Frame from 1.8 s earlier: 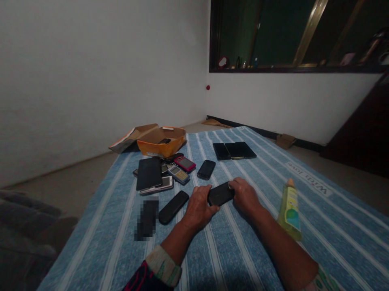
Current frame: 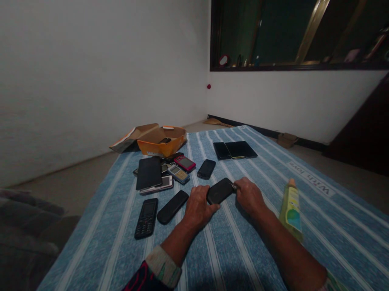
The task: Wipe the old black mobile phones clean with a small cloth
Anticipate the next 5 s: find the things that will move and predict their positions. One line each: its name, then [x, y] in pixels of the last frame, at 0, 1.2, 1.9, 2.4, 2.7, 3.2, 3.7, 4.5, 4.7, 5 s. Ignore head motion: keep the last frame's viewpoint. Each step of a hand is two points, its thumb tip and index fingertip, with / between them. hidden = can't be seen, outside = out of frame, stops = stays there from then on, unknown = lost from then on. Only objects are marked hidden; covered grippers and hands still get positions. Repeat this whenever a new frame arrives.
small grey-white cloth: [235, 186] [216, 202] [216, 198] [221, 191] [222, 187] [212, 193] [214, 190] [222, 185] stops
left hand: [216, 206]/[212, 190] [212, 204]/[211, 190] [213, 204]/[210, 190] [213, 205]/[210, 191] [212, 205]/[211, 190] [212, 204]/[211, 188] [212, 206]/[213, 187] [216, 209]/[214, 184] [215, 207]/[213, 181] [216, 209]/[211, 181]
right hand: [240, 188]/[234, 190] [220, 206]/[215, 205] [220, 204]/[214, 206] [225, 199]/[218, 200] [227, 195]/[220, 195] [217, 199]/[211, 201] [217, 197]/[212, 200] [224, 190]/[219, 192] [212, 199]/[208, 202] [224, 188]/[218, 190]

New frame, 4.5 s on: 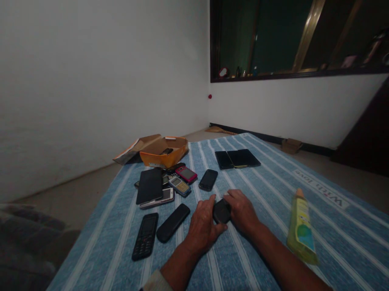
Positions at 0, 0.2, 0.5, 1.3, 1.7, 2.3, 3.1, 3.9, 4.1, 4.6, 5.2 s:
black smartphone: [223, 209] [230, 203] [222, 210] [223, 199] [219, 203] [219, 205] [233, 213] [224, 212] [226, 209] stops
small grey-white cloth: [226, 196] [225, 196] [225, 197] [216, 204] [229, 197] [228, 199] [231, 197] [229, 204] [239, 198] [235, 199] [237, 196]
left hand: [221, 224]/[217, 196] [220, 222]/[216, 193] [220, 224]/[215, 193] [213, 217]/[208, 196] [216, 219]/[208, 195] [219, 221]/[211, 198] [221, 224]/[225, 197] [222, 226]/[218, 191] [220, 222]/[215, 191] [221, 220]/[215, 193] [222, 220]/[212, 194]
right hand: [229, 203]/[223, 205] [215, 213]/[212, 216] [228, 200]/[222, 203] [220, 213]/[214, 216] [235, 203]/[225, 202] [235, 205]/[225, 202] [233, 199]/[226, 195] [234, 206]/[229, 211] [244, 201]/[237, 204] [239, 200]/[234, 204] [239, 198]/[232, 199]

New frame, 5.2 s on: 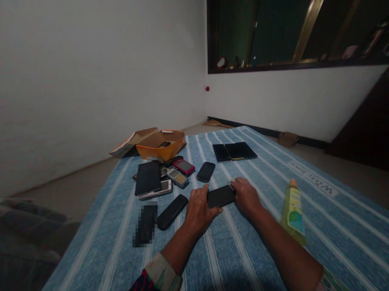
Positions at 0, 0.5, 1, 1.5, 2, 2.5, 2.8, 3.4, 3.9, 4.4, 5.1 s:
small grey-white cloth: [233, 187] [229, 186] [231, 183] [232, 188] [230, 186] [235, 189] [233, 189] [231, 188] [242, 182] [234, 186] [247, 182]
left hand: [218, 210]/[208, 185] [217, 209]/[209, 185] [217, 208]/[209, 186] [218, 206]/[210, 189] stops
right hand: [235, 189]/[228, 190] [232, 189]/[226, 191] [235, 186]/[225, 184] [239, 191]/[230, 195] [236, 189]/[226, 186] [240, 191]/[232, 193] [238, 193]/[232, 194] [233, 190]/[228, 191] [241, 188]/[238, 191] [234, 192]/[232, 195] [252, 183]/[244, 183]

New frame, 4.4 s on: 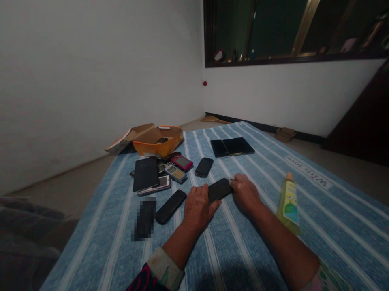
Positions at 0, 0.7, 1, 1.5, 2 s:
black smartphone: [219, 190] [217, 190] [212, 188] [208, 186] [207, 187]
small grey-white cloth: [232, 181] [244, 177] [242, 176] [228, 182] [224, 178]
left hand: [217, 201]/[209, 190] [213, 200]/[208, 187] [209, 196]/[202, 183] [205, 194]/[198, 184] [205, 194]/[198, 184]
right hand: [232, 186]/[229, 190] [249, 178]/[241, 178] [247, 178]/[238, 171] [238, 183]/[231, 186] [235, 177]/[230, 181]

